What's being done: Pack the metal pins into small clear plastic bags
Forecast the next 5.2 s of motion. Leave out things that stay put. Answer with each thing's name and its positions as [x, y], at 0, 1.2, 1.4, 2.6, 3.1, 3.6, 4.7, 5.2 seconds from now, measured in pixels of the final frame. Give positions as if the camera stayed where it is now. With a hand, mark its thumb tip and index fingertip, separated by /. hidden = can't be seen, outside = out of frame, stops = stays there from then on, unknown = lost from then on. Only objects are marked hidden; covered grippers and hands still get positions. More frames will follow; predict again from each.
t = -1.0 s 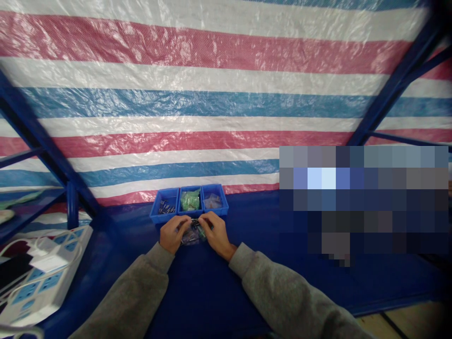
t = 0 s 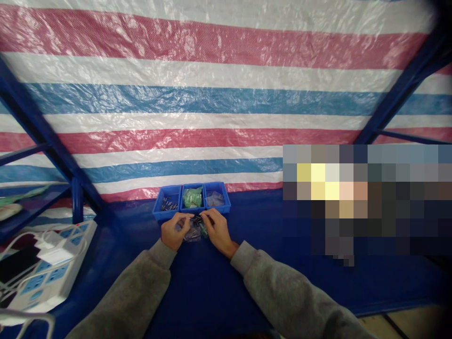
left hand: [189, 219]/[192, 217] [192, 220]/[191, 214] [192, 220]/[192, 218] [174, 206]/[174, 200] [185, 216]/[189, 212] [193, 222]/[195, 220] [191, 219]/[193, 219] [191, 219]/[190, 218]
right hand: [205, 215]/[200, 217] [201, 220]/[198, 223] [204, 217]/[201, 220] [199, 231]/[198, 229] [201, 232]/[199, 232] [201, 220]/[199, 221] stops

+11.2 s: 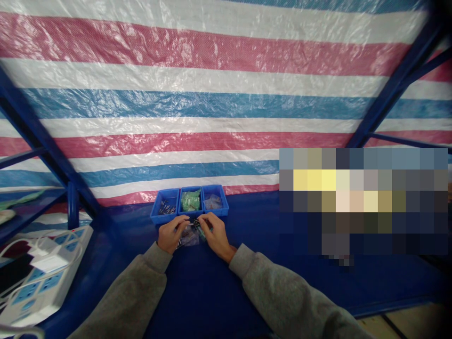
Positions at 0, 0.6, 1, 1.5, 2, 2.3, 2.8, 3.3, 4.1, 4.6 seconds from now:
right hand: [202, 221]/[197, 222] [195, 228]/[193, 227] [199, 223]/[196, 226] [198, 223]/[197, 221] [199, 223]/[197, 225] [199, 223]/[198, 224] [198, 224]/[198, 225] [201, 222]/[199, 224] [198, 226]/[195, 226] [197, 226]/[195, 227]

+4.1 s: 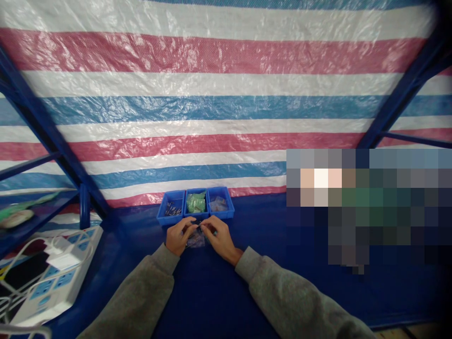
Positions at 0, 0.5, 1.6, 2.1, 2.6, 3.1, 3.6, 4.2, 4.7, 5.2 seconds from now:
left hand: [195, 226]/[195, 221] [195, 226]/[195, 220] [194, 224]/[190, 225] [195, 224]/[190, 227] [195, 226]/[195, 224] [193, 225]/[193, 223] [194, 226]/[199, 222] [192, 225]/[196, 221] [196, 227]/[197, 226] [196, 227]/[196, 230]

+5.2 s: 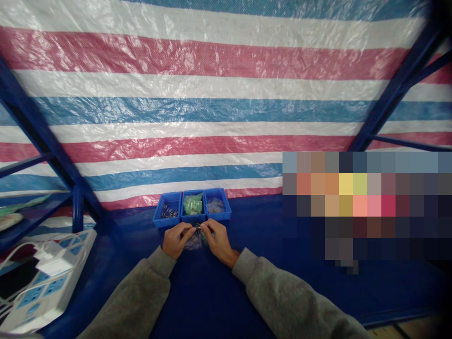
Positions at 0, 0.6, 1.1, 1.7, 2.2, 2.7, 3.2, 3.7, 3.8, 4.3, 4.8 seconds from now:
left hand: [193, 229]/[193, 232] [174, 214]/[173, 214] [174, 216]/[175, 217] [179, 218]/[179, 217] [179, 218]/[179, 217] [179, 218]/[179, 216] [182, 227]/[187, 227] [194, 245]/[194, 233] [193, 242]/[193, 233] [195, 243]/[194, 238] [193, 239]/[194, 241]

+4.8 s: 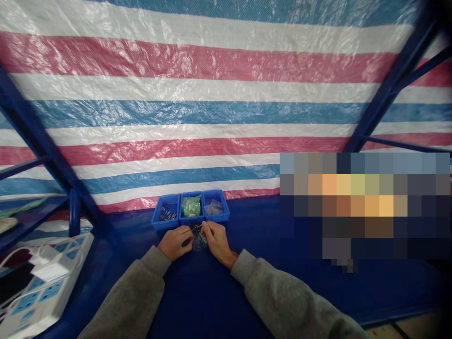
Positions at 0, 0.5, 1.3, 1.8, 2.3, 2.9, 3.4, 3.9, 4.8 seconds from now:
small clear plastic bag: [196, 240] [194, 236] [194, 234] [195, 235] [195, 235] [196, 233] stops
left hand: [192, 241]/[193, 243] [190, 231]/[192, 229] [192, 229]/[192, 224] [194, 231]/[195, 231] [194, 231]/[195, 231] [195, 230]/[196, 232] [194, 228]/[191, 220] [194, 230]/[195, 228] [193, 229]/[195, 225]
right hand: [205, 223]/[203, 237] [202, 227]/[200, 220] [200, 229]/[199, 234] [200, 230]/[198, 232] [201, 228]/[199, 231] [205, 226]/[199, 225] [201, 229]/[197, 225] [201, 228]/[199, 229] [203, 227]/[200, 228]

